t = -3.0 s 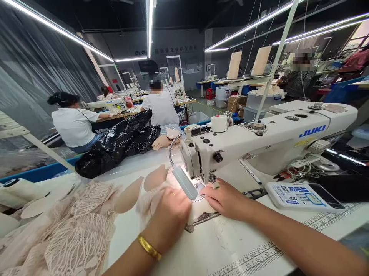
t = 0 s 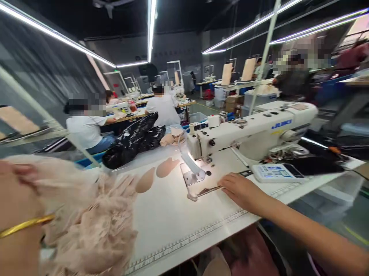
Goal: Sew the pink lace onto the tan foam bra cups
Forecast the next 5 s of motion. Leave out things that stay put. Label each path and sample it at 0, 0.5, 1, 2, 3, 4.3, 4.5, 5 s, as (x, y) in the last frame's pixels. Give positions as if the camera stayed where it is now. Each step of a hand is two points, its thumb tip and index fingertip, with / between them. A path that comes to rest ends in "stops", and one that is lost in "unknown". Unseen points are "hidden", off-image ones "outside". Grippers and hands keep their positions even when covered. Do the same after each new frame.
black thread snips: (243, 174) (235, 176) (190, 205) (175, 210) (158, 218) (233, 170) stops
pink lace piece: hidden (175, 230) (178, 237) (146, 249) (143, 249) (195, 223) (184, 212) (183, 207)
tan foam bra cup: (146, 181) (146, 181) (146, 181) (146, 181) (146, 181) (146, 181) (146, 181) (158, 176)
right hand: (226, 190)/(220, 189) (240, 175)/(237, 179) (200, 207)/(201, 209) (176, 214)/(178, 214) (162, 218)/(166, 222) (200, 191)/(201, 202) (197, 193)/(198, 197) (194, 183)/(194, 188)

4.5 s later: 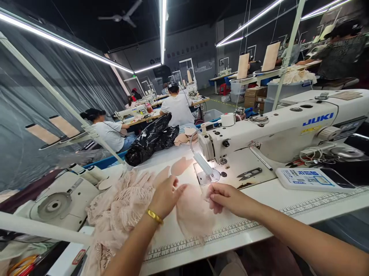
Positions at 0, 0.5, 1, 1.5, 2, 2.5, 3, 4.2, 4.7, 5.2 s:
pink lace piece: (195, 213) (194, 208) (199, 219) (175, 170) (176, 186) (177, 187) (176, 187) (177, 175) (180, 186) (185, 203)
tan foam bra cup: (161, 177) (171, 175) (197, 195) (188, 176) (207, 187) (211, 185) (212, 185) (207, 175) (207, 190) (207, 216)
left hand: (184, 184)/(179, 187) (168, 173)/(168, 175) (202, 202)/(205, 185) (180, 188)/(181, 192) (203, 187)/(201, 195) (207, 187)/(210, 189) (207, 186)/(212, 185) (205, 174)/(211, 174) unknown
right hand: (208, 195)/(210, 199) (205, 185)/(206, 189) (203, 196)/(206, 200) (208, 187)/(201, 192) (216, 182)/(213, 189) (221, 183)/(217, 190) (221, 183)/(217, 187) (220, 179)/(220, 182) unknown

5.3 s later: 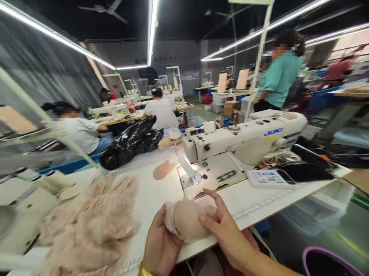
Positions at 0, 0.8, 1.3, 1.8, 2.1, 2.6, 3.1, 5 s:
pink lace piece: (171, 217) (173, 213) (175, 206) (188, 204) (199, 222) (198, 215) (198, 215) (200, 188)
tan foam bra cup: (191, 219) (195, 216) (198, 210) (202, 195) (196, 198) (196, 193) (196, 192) (178, 170)
left hand: (173, 205)/(179, 203) (183, 206)/(184, 202) (189, 198)/(191, 195) (193, 212)/(197, 202) (190, 214)/(189, 217) (191, 206)/(188, 209) (191, 204)/(189, 208) (192, 183)/(199, 183)
right hand: (201, 216)/(203, 192) (203, 211)/(205, 191) (203, 207)/(206, 188) (205, 207)/(197, 186) (200, 185)/(200, 192) (204, 182)/(199, 189) (204, 182)/(201, 188) (207, 178)/(204, 182)

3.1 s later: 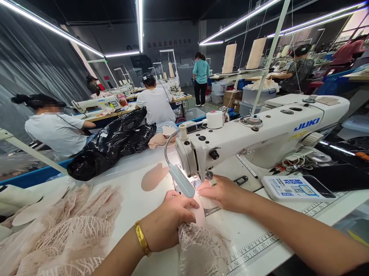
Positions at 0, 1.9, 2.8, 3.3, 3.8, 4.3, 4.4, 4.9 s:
pink lace piece: (202, 247) (203, 202) (195, 214) (199, 204) (200, 203) (200, 201) (201, 201) (200, 205)
tan foam bra cup: (198, 210) (173, 178) (196, 198) (198, 195) stops
left hand: (190, 231)/(189, 238) (191, 198)/(202, 197) (186, 218)/(198, 212) (180, 205)/(191, 208) (182, 203)/(193, 205) (182, 203)/(189, 208) (181, 205)/(189, 210) (191, 209)/(197, 215)
right hand: (207, 193)/(204, 202) (212, 188)/(207, 192) (213, 191)/(208, 199) (212, 192)/(199, 191) (212, 191)/(201, 191) (213, 184)/(212, 191) (213, 185)/(212, 192) (214, 197)/(210, 204)

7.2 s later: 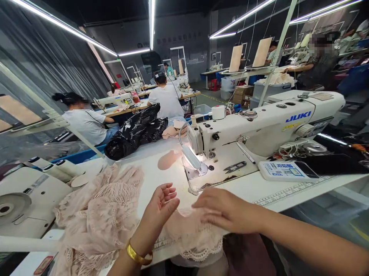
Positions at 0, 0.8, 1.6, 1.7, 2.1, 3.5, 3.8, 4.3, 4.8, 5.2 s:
tan foam bra cup: (168, 160) (168, 160) (171, 158) (171, 159) (186, 203) (199, 179) (199, 179) (200, 179) (200, 177) (200, 176)
pink lace piece: (193, 232) (184, 212) (188, 205) (188, 207) (195, 218) (173, 175) (173, 175) (173, 175) (174, 168) (174, 166)
left hand: (177, 196)/(173, 186) (167, 182)/(167, 183) (171, 165)/(169, 160) (167, 160)/(165, 162) (180, 200)/(177, 205) (194, 179)/(197, 184) (196, 178)/(199, 180) (197, 177)/(201, 179) (197, 173)/(201, 173) (197, 171)/(201, 172)
right hand: (201, 225)/(192, 214) (198, 200)/(197, 205) (194, 176)/(197, 182) (195, 176)/(198, 182) (201, 176)/(198, 181) (210, 178)/(203, 181) (209, 177)/(201, 179) (210, 177)/(203, 180) (213, 174)/(206, 177) (214, 174)/(207, 176)

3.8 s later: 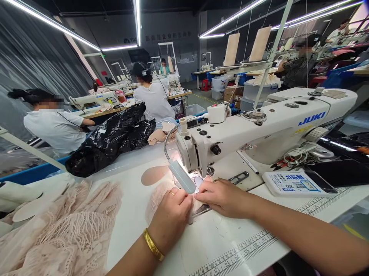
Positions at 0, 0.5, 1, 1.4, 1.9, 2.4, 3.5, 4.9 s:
tan foam bra cup: (194, 202) (195, 203) (195, 199) (195, 197) (193, 197) (183, 195) outside (190, 246)
pink lace piece: (159, 199) (159, 199) (161, 188) (160, 184) (160, 183) (155, 186) (152, 249) (161, 222)
left hand: (189, 202)/(194, 203) (192, 201)/(197, 202) (191, 194)/(196, 192) (190, 191)/(196, 191) (186, 191)/(194, 192) (178, 191)/(188, 194) outside/(166, 232) (172, 211)/(176, 204)
right hand: (207, 197)/(197, 201) (208, 197)/(199, 201) (210, 193)/(202, 197) (212, 192)/(203, 195) (212, 192)/(208, 198) (201, 198)/(196, 198) (194, 238)/(185, 202) (201, 247)/(197, 193)

